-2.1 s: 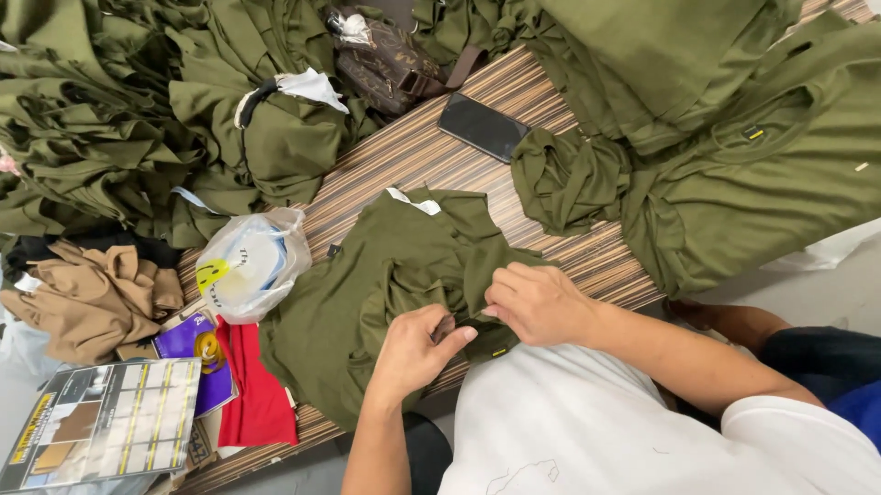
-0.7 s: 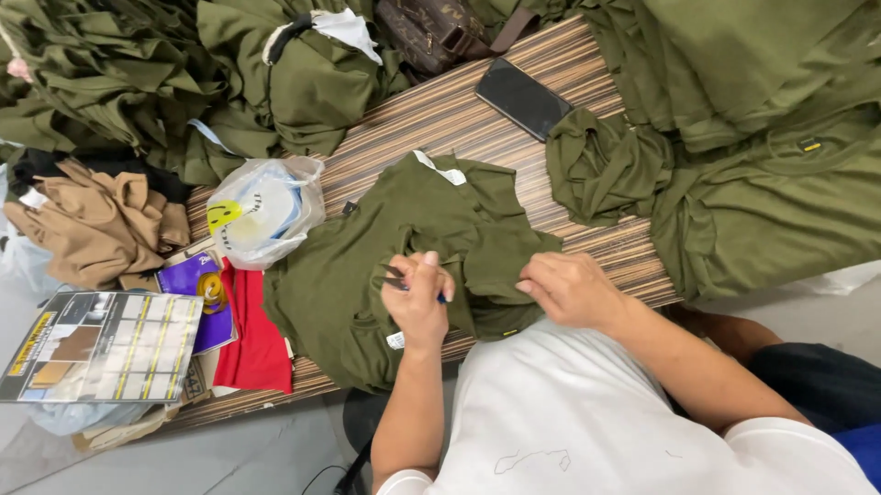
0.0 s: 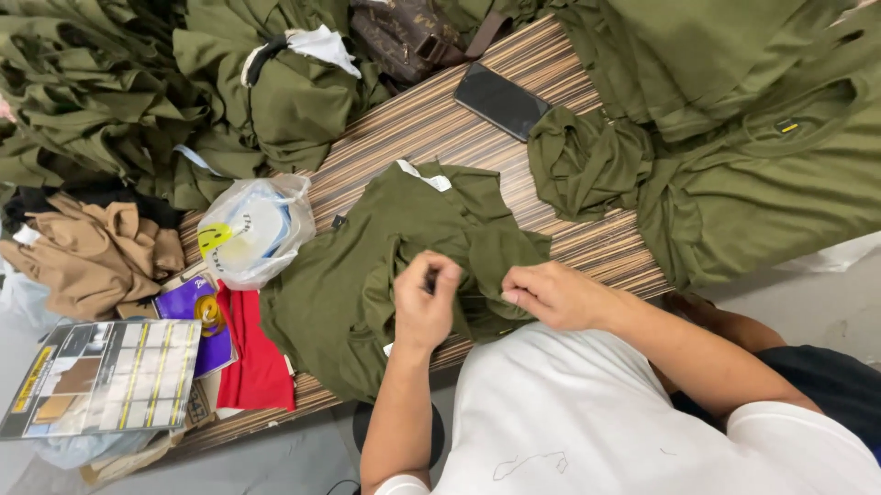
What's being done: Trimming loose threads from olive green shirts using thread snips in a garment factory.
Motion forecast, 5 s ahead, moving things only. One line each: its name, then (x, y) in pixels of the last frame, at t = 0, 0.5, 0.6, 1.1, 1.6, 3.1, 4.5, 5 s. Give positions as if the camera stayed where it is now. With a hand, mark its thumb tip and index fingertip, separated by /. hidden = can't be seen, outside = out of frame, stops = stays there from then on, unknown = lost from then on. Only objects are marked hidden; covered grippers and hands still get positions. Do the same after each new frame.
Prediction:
olive green shirt: (461, 252) (451, 259) (454, 261) (444, 262) (447, 261) (442, 260) stops
blue-handled thread snips: (429, 282) (442, 324) (434, 331) (463, 323) (446, 326) (376, 280) (340, 277) (369, 289)
left hand: (450, 261)/(452, 277) (474, 317)/(460, 331) (460, 321)/(440, 337) (473, 317)/(452, 328) (456, 319)/(441, 319) (378, 251)/(376, 277) (329, 246)/(336, 275) (364, 256)/(376, 288)
right hand: (507, 292)/(515, 295) (518, 301)/(530, 302) (525, 293)/(538, 291) (488, 332)/(486, 308) (504, 306)/(521, 304) (477, 308)/(491, 281) (512, 291)/(520, 298) (424, 316)/(437, 313)

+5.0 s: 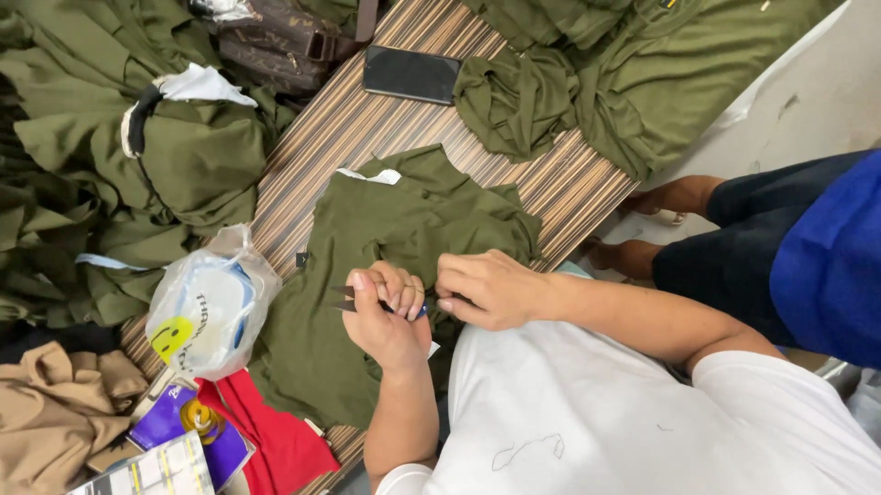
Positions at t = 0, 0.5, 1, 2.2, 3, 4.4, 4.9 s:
olive green shirt: (429, 247) (430, 238) (435, 239) (430, 239) (432, 230) (406, 246) (425, 241)
blue-handled thread snips: (374, 302) (372, 298) (383, 312) (444, 299) (419, 291) (459, 256) (412, 279)
left hand: (355, 272)/(381, 299) (350, 269)/(375, 295) (367, 282)/(389, 309) (452, 288)/(432, 314) (400, 273)/(421, 295) (492, 242)/(463, 258) (442, 264)/(418, 286)
right hand: (439, 305)/(449, 297) (454, 297)/(463, 291) (471, 283)/(491, 274) (479, 296)/(469, 277) (467, 270)/(469, 273) (479, 232)/(478, 238) (486, 229)/(482, 212)

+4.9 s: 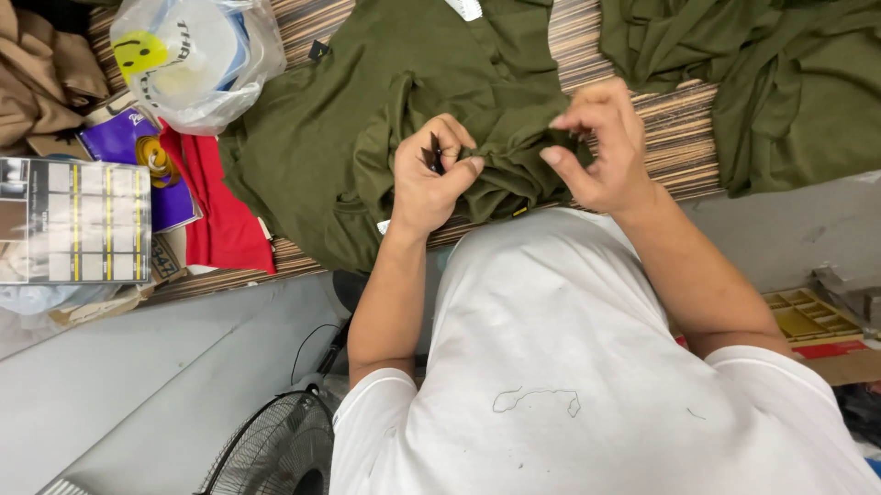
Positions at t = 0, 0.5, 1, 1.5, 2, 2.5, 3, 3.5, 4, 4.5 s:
olive green shirt: (475, 121) (485, 120) (481, 116) (477, 121) (476, 122) (474, 134) (486, 142) (481, 142) (461, 136) (488, 154)
blue-handled thread snips: (435, 155) (440, 158) (436, 164) (445, 194) (437, 193) (420, 208) (422, 166) (421, 146) (356, 148) (405, 166)
left hand: (476, 158)/(437, 168) (487, 159)/(453, 174) (483, 153)/(452, 175) (482, 159)/(456, 196) (475, 164)/(449, 197) (458, 184)/(429, 212) (461, 150)/(450, 173) (444, 98)/(448, 135) (319, 97)/(327, 124) (419, 151)/(447, 130)
right hand: (549, 150)/(557, 127) (533, 153)/(524, 153) (517, 185)/(503, 172) (527, 147)/(520, 132) (528, 147)/(528, 138) (574, 106)/(559, 99) (576, 149)/(556, 136) (507, 172)/(520, 176) (605, 148)/(629, 160) (624, 150)/(607, 75)

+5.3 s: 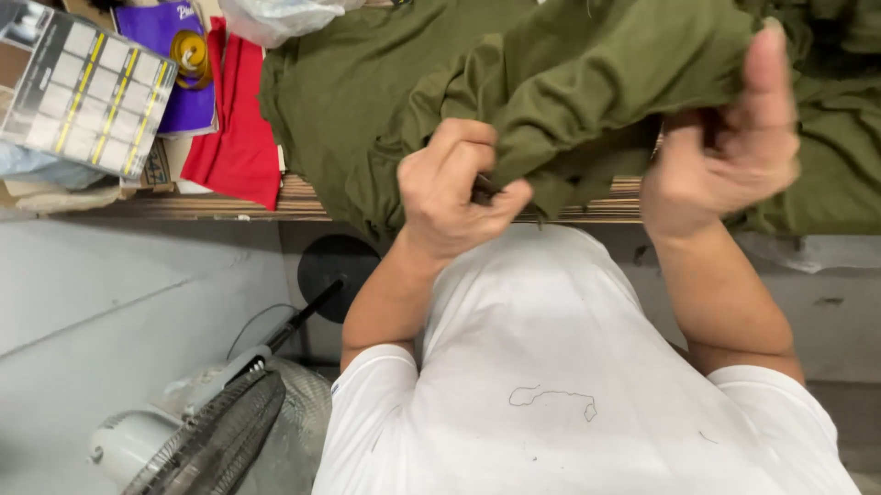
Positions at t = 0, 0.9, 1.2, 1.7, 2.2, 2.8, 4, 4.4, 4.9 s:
olive green shirt: (551, 103) (496, 105) (516, 67) (516, 67) (516, 67) (516, 67) (503, 108) (527, 92) (560, 46)
blue-handled thread snips: (483, 187) (403, 90) (450, 155) (491, 157) (490, 143) (495, 145) (438, 97) (438, 74) (606, 83)
left hand: (509, 169)/(485, 178) (408, 85)/(415, 67) (461, 113)/(496, 128) (504, 127)/(527, 157) (497, 99)/(522, 128) (502, 114)/(513, 151) (452, 90)/(453, 92) (471, 72)/(462, 94) (608, 97)/(607, 54)
right hand: (680, 117)/(744, 48) (571, 109)/(585, 78) (492, 145)/(489, 126) (518, 161)/(521, 156) (522, 169)/(519, 174) (541, 173)/(533, 180) (539, 87)/(548, 61) (582, 103)/(579, 92) (636, 62)/(619, 65)

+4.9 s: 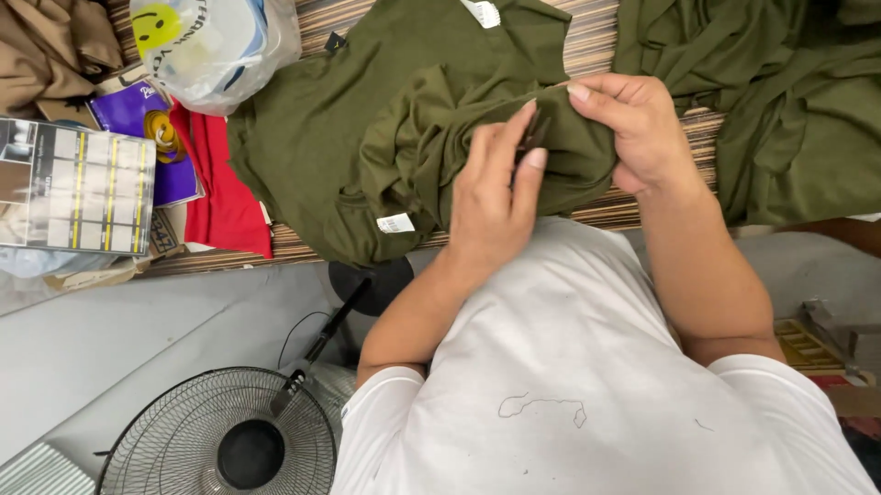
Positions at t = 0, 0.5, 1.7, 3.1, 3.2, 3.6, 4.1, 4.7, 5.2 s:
olive green shirt: (461, 124) (479, 106) (463, 108) (453, 118) (453, 119) (450, 120) (477, 146) (441, 140) (426, 138)
blue-handled thread snips: (527, 140) (558, 129) (545, 135) (534, 132) (531, 133) (518, 146) (359, 127) (526, 139) (478, 135)
left hand: (531, 155)/(525, 108) (562, 143)/(550, 93) (549, 149)/(538, 100) (543, 145)/(523, 95) (540, 145)/(522, 95) (533, 153)/(517, 103) (392, 134)/(363, 96) (559, 143)/(527, 124) (499, 122)/(494, 126)
right hand: (571, 94)/(557, 93) (584, 102)/(559, 95) (574, 112)/(549, 108) (556, 123)/(539, 121) (555, 125)/(542, 119) (535, 153)/(533, 120) (546, 145)/(537, 125) (534, 157)/(525, 133) (525, 166)/(523, 111)

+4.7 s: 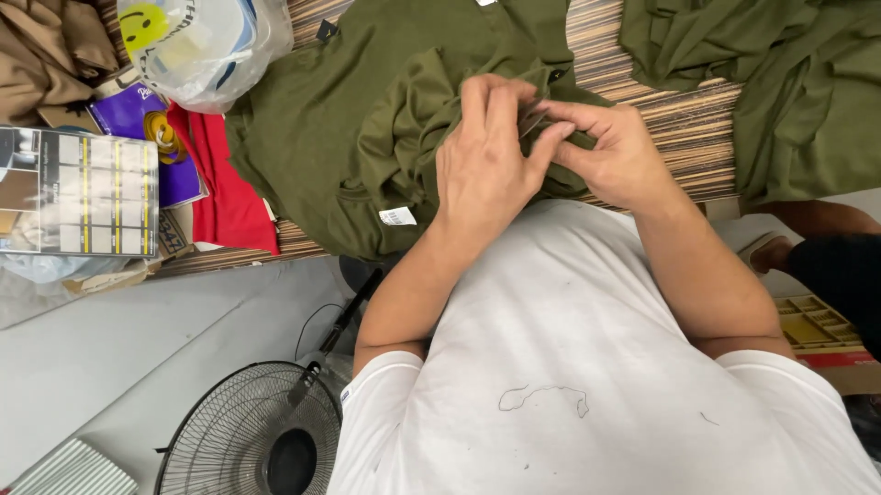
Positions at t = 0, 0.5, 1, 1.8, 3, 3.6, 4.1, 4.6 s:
olive green shirt: (438, 127) (423, 123) (417, 115) hidden (464, 129) (464, 126) (478, 89) (492, 127)
blue-handled thread snips: (529, 121) (477, 119) (467, 109) (321, 78) (389, 21) (443, 17) (484, 137) (389, 148)
left hand: (564, 123)/(529, 104) (499, 104)/(495, 108) (503, 87)/(514, 93) (309, 27)/(339, 27) outside/(426, 9) (453, 22)/(449, 14) (468, 140)/(476, 127) (420, 144)/(430, 138)
right hand: (538, 139)/(528, 113) (530, 148)/(525, 90) (528, 137)/(516, 93) unknown

